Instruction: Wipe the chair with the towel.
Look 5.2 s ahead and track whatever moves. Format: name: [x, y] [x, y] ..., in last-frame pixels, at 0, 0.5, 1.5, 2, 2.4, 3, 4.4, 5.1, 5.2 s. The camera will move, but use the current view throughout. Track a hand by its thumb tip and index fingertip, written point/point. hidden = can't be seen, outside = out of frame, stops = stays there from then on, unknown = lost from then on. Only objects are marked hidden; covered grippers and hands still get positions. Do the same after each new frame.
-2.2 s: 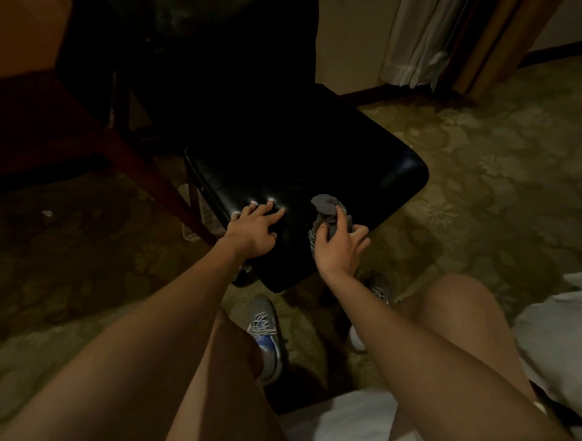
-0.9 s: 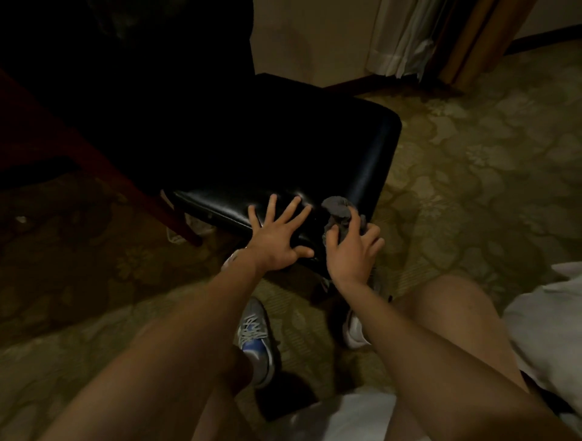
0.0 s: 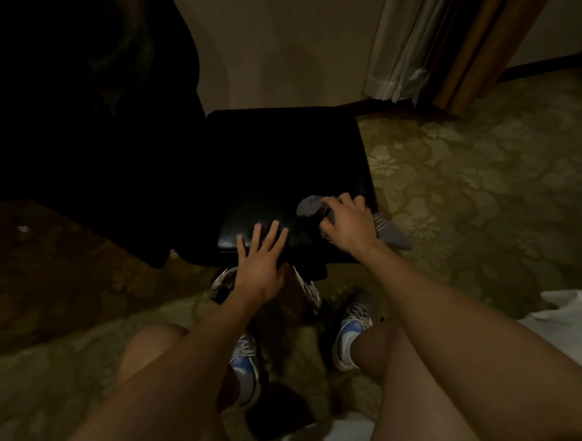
black leather swivel chair: [223, 164] [213, 175] [210, 176] [198, 178] [200, 182] [229, 185] [117, 196] outside outside
grey striped towel: [316, 212] [303, 271] [302, 251] [290, 246] [263, 260] [287, 267] [162, 233] [52, 237] outside
left hand: [286, 259]/[283, 225] [276, 279]/[284, 254] [250, 276]/[256, 233] [259, 274]/[271, 247] [237, 287]/[240, 252] [276, 297]/[276, 256] [181, 304]/[190, 320] outside outside
right hand: [323, 219]/[326, 197] [306, 280]/[314, 257] [297, 272]/[314, 249] [287, 263]/[302, 244] [263, 281]/[274, 258] [281, 282]/[296, 266] [155, 200]/[165, 137] [12, 170]/outside outside

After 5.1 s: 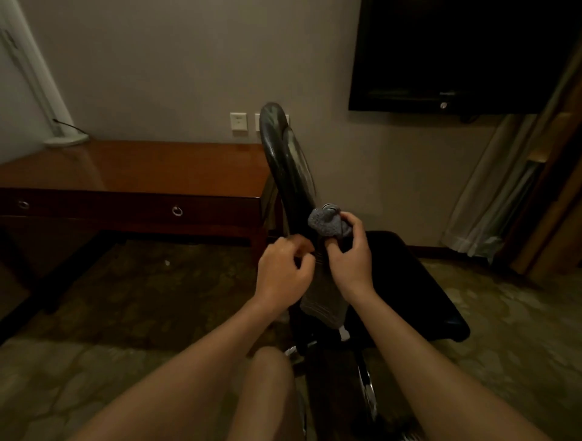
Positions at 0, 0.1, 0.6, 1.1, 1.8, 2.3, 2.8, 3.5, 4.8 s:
black leather swivel chair: [305, 227] [299, 208] [279, 212] [283, 211] [288, 204] [281, 189] [276, 175] [279, 170] [287, 184]
grey striped towel: [326, 259] [319, 250] [299, 214] [305, 184] [307, 179] [297, 162] [300, 149] [303, 141] [271, 104]
left hand: [309, 252]/[313, 250] [302, 228]/[307, 227] [265, 129]/[262, 125] [267, 99]/[268, 98] [269, 80]/[267, 97] [270, 108]/[258, 92] [265, 110]/[264, 100] [266, 110]/[266, 100] [246, 110]/[260, 101]
right hand: [327, 237]/[337, 215] [323, 227]/[332, 205] [299, 171]/[307, 146] [297, 125]/[300, 109] [270, 120]/[270, 97] [273, 106]/[271, 92] [284, 98]/[284, 89] [301, 98]/[301, 94] [275, 110]/[271, 97]

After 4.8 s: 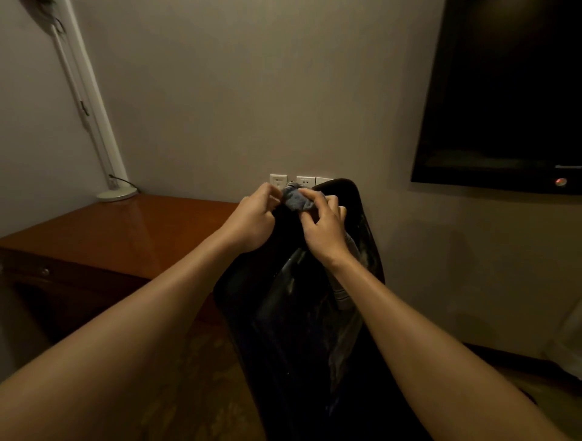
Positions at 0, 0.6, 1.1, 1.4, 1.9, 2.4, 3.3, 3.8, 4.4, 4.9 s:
black leather swivel chair: [309, 332] [305, 381] [306, 426] outside [298, 418] [289, 381] [311, 401] [297, 409] [358, 433] [283, 400]
grey striped towel: [298, 201] [329, 330] [252, 289] [254, 328] [314, 389] [313, 321] [342, 351] [326, 340] [317, 352] [327, 356]
left hand: [259, 215]/[282, 201] [270, 198]/[279, 208] [281, 223]/[279, 224] [283, 252]/[285, 221] [268, 238]/[268, 221] [273, 236]/[275, 219] [261, 239]/[276, 221] [273, 247]/[279, 225] [267, 253]/[277, 237] [273, 252]/[277, 226]
right hand: [303, 210]/[300, 191] [276, 246]/[275, 224] [258, 301]/[252, 280] [263, 348]/[257, 328] [294, 300]/[292, 278] [304, 236]/[308, 232] [301, 287]/[299, 266] [303, 263]/[306, 238] [312, 265]/[301, 252] [318, 264]/[303, 265]

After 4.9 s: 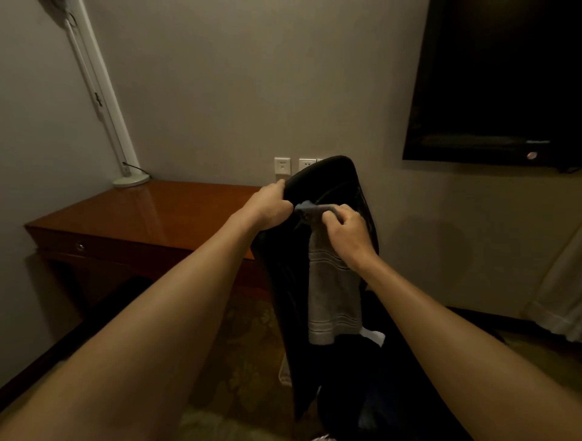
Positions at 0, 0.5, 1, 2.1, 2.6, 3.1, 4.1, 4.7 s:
black leather swivel chair: [300, 314] [300, 306] [307, 293] [318, 316] [306, 307] [355, 304] [341, 323] [341, 323]
grey striped towel: [332, 277] [320, 287] [331, 259] [317, 245] [340, 341] [317, 339] [334, 300] [335, 267]
left hand: [289, 207]/[290, 189] [294, 209]/[295, 174] [300, 211]/[298, 172] [301, 216]/[309, 186] [310, 229]/[311, 193] [299, 217]/[311, 194] [335, 259]/[336, 239] [352, 225]/[357, 205]
right hand: [324, 213]/[313, 214] [303, 225]/[304, 199] [331, 204]/[334, 187] [316, 262]/[315, 237] [330, 282]/[331, 257] [318, 273]/[326, 255] [350, 256]/[353, 241] [354, 223]/[362, 218]

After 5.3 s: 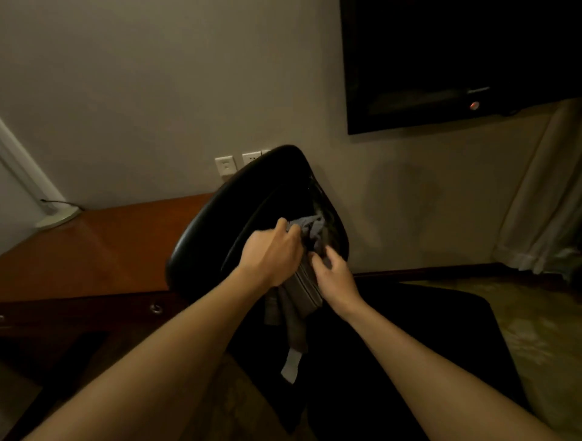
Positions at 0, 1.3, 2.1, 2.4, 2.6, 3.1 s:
grey striped towel: [298, 282] [300, 237] [328, 195] [340, 218] [346, 236] [326, 214]
left hand: [302, 237]/[294, 232] [304, 191]/[303, 177] [331, 201]/[328, 185] [338, 230]/[336, 211] [343, 249]/[343, 231] [321, 225]/[322, 206]
right hand: [309, 251]/[313, 245] [304, 197]/[316, 179] [315, 212]/[332, 198] [319, 238]/[341, 225] [319, 255]/[337, 249] [308, 232]/[321, 219]

